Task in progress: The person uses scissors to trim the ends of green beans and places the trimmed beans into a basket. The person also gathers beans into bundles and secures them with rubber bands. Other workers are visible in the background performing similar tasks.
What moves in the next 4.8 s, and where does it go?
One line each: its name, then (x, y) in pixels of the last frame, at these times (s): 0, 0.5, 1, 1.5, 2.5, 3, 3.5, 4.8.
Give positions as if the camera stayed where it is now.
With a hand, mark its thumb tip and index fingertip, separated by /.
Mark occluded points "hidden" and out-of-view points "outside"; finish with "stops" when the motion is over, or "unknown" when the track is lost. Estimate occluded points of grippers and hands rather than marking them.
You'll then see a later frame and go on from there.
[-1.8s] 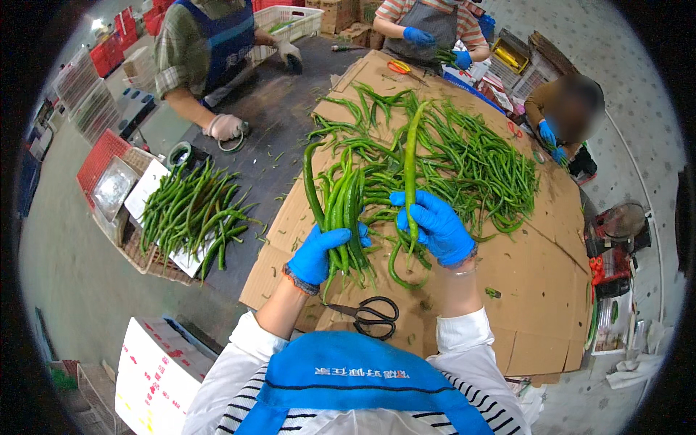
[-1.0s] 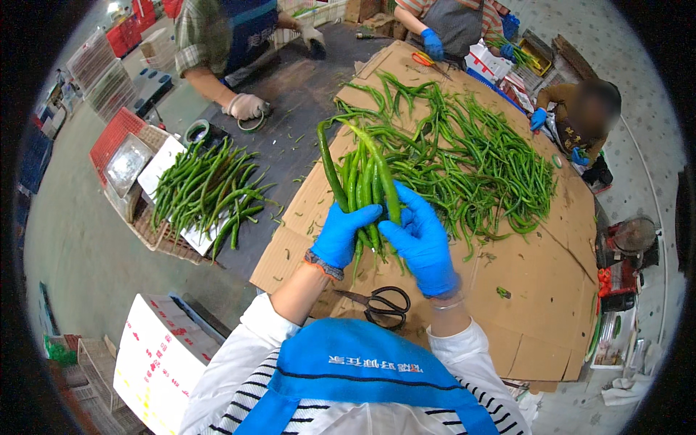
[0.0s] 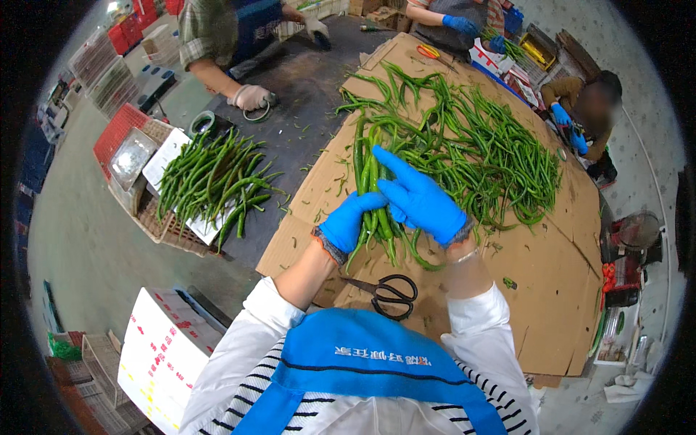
black scissors: (385, 293) (383, 294) (408, 273) (386, 225) (394, 217) (402, 229) (389, 224) (411, 212)
bunch of green beans: (372, 187) (320, 138) (332, 132) (341, 148) (359, 155) (355, 152) (351, 148) (362, 158)
left hand: (381, 194)/(394, 187) (309, 120)/(327, 115) (322, 113)/(342, 111) (334, 124)/(353, 125) (340, 132)/(362, 134) (329, 128)/(356, 127) (323, 126)/(346, 119) (347, 141)/(361, 137)
right hand: (382, 184)/(377, 150) (393, 300)/(390, 275) (397, 294)/(395, 254) (379, 228)/(392, 196) (385, 212)/(396, 194) (391, 224)/(401, 206) (380, 224)/(386, 207) (406, 201)/(412, 188)

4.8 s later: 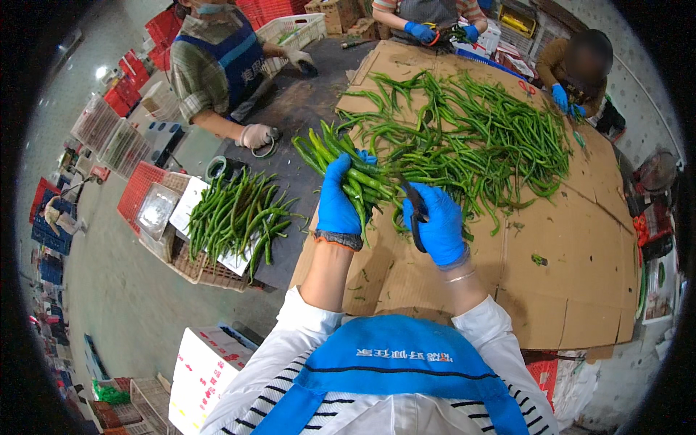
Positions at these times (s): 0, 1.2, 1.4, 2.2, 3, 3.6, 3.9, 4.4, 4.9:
black scissors: (415, 209) (398, 295) (391, 298) (421, 283) stops
bunch of green beans: (348, 169) (316, 96) (318, 99) hidden (299, 28) stops
bunch of green beans: hidden hidden hidden hidden hidden (393, 207) (413, 211) (397, 195) (422, 235)
left hand: (342, 157)/(356, 151) (312, 122)/(300, 113) (315, 121)/(299, 115) (350, 95)/(340, 87) (430, 188)/(435, 189) (400, 220)/(414, 219) (418, 227)/(431, 227) (411, 197)/(423, 196) (425, 231)/(443, 239)
right hand: (410, 200)/(412, 187) (397, 295)/(398, 282) (395, 297)/(398, 286) (459, 202)/(456, 197) (446, 182)/(436, 159) (479, 203)/(483, 203) (508, 204)/(499, 207) (519, 210)/(512, 212) (478, 206)/(462, 207)

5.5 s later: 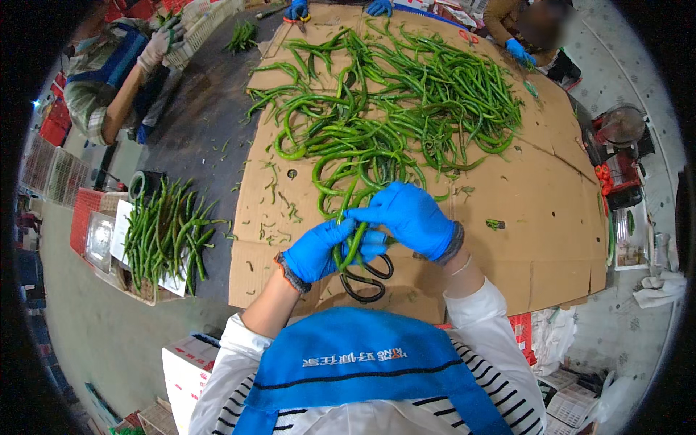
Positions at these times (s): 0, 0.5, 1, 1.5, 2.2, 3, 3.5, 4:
bunch of green beans: (350, 234) (329, 223) (312, 219) (310, 212) (334, 226) (328, 216) stops
left hand: (347, 218)/(373, 220) (332, 222)/(350, 222) (316, 220)/(333, 217) (315, 217)/(331, 218) (332, 210)/(359, 217) (345, 229)/(349, 224) (333, 207)/(352, 212) (337, 211)/(363, 209)
right hand: (370, 223)/(356, 215) (408, 140)/(409, 131) (439, 170)/(437, 163) (413, 187)/(423, 186) (428, 178)/(430, 169) (395, 154)/(404, 151) (449, 143)/(450, 133) (359, 184)/(349, 180)

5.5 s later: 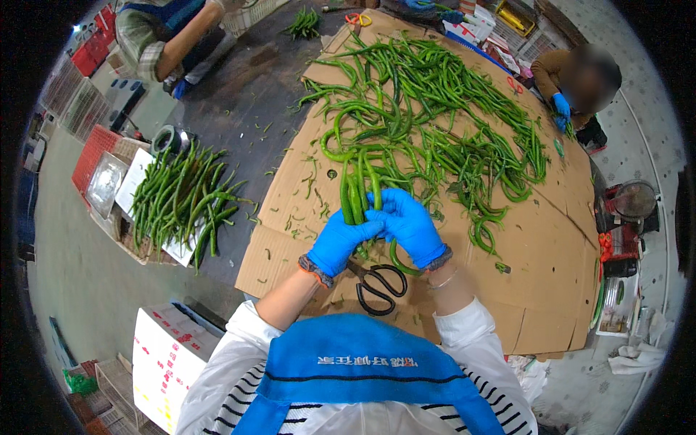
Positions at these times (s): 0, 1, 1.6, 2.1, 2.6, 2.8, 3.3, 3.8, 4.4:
bunch of green beans: (359, 201) (375, 220) (383, 229) (382, 232) (382, 230) (379, 231) (321, 221) (295, 206) (291, 207)
left hand: (377, 220)/(380, 211) (381, 253)/(378, 231) (384, 257)/(381, 239) (379, 262)/(375, 241) (380, 259)/(373, 239) (377, 255)/(369, 237) (338, 240)/(342, 239) (304, 217)/(317, 208) (302, 222)/(310, 212)
right hand: (371, 212)/(371, 198) (419, 178)/(409, 179) (515, 220)/(502, 208) (420, 200)/(409, 195) (414, 210)/(401, 199) (409, 216)/(402, 201) (412, 194)/(409, 187) (434, 185)/(439, 178) (364, 184)/(373, 176)

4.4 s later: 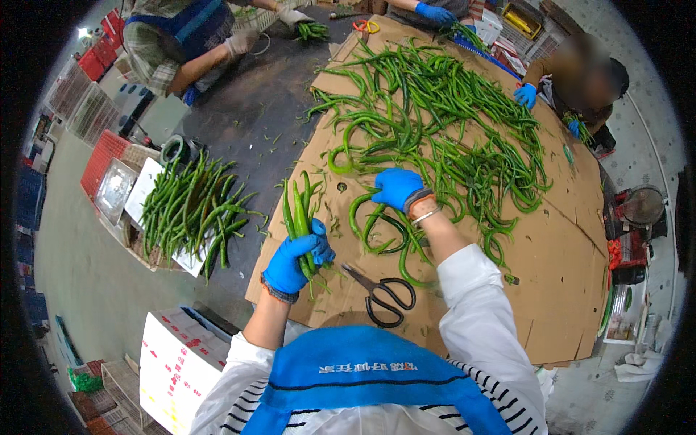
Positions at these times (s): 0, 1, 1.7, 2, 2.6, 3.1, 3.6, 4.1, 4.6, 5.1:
bunch of green beans: (300, 223) (297, 214) (244, 188) (276, 210) (297, 225) (351, 243) (363, 242) (370, 231) (365, 230) (360, 231)
left hand: (312, 238)/(320, 228) (305, 242)/(293, 220) (270, 207)/(267, 199) (299, 228)/(298, 224) (317, 243)/(316, 239) (356, 234)/(369, 235) (368, 249)/(381, 247) (371, 253)/(383, 247) (364, 253)/(378, 247) (358, 255)/(372, 247)
right hand: (374, 196)/(383, 188) (348, 206)/(339, 189) (406, 230)/(413, 218) (448, 227)/(451, 220) (440, 243)/(441, 241) (442, 233)/(429, 222) (403, 226)/(399, 205) (469, 199)/(478, 196) (510, 206)/(515, 197) (479, 205)/(481, 204)

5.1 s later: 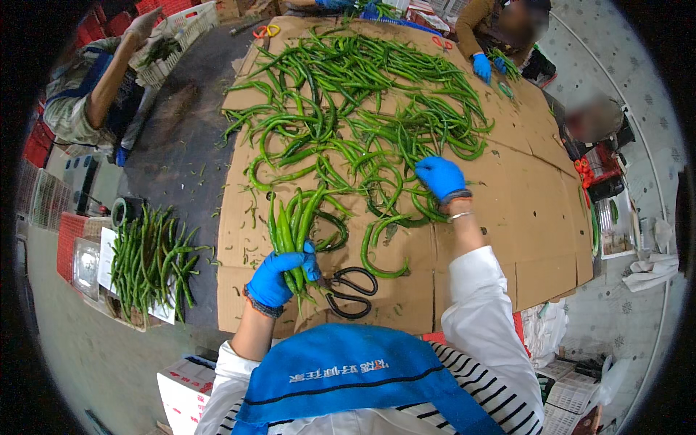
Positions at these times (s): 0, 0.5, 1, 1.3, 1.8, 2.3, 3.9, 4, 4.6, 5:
bunch of green beans: (291, 235) (297, 234) (302, 219) (314, 230) (296, 227) (287, 222) (288, 223) (286, 223) (281, 213) (269, 224)
left hand: (295, 258)/(309, 246) (303, 247)/(317, 236) (318, 235)/(320, 217) (330, 251)/(333, 230) (308, 248)/(315, 228) (299, 245)/(308, 226) (304, 234)/(311, 217) (302, 234)/(307, 216) (295, 233)/(303, 215) (288, 233)/(295, 214)
right hand: (417, 168)/(421, 167) (445, 128)/(435, 131) (319, 230)/(321, 204) (338, 235)/(327, 216) (418, 172)/(426, 166) (384, 131)/(385, 125) (343, 174)/(338, 159) (351, 164)/(346, 152) (431, 82)/(426, 79) (388, 102)/(381, 110)

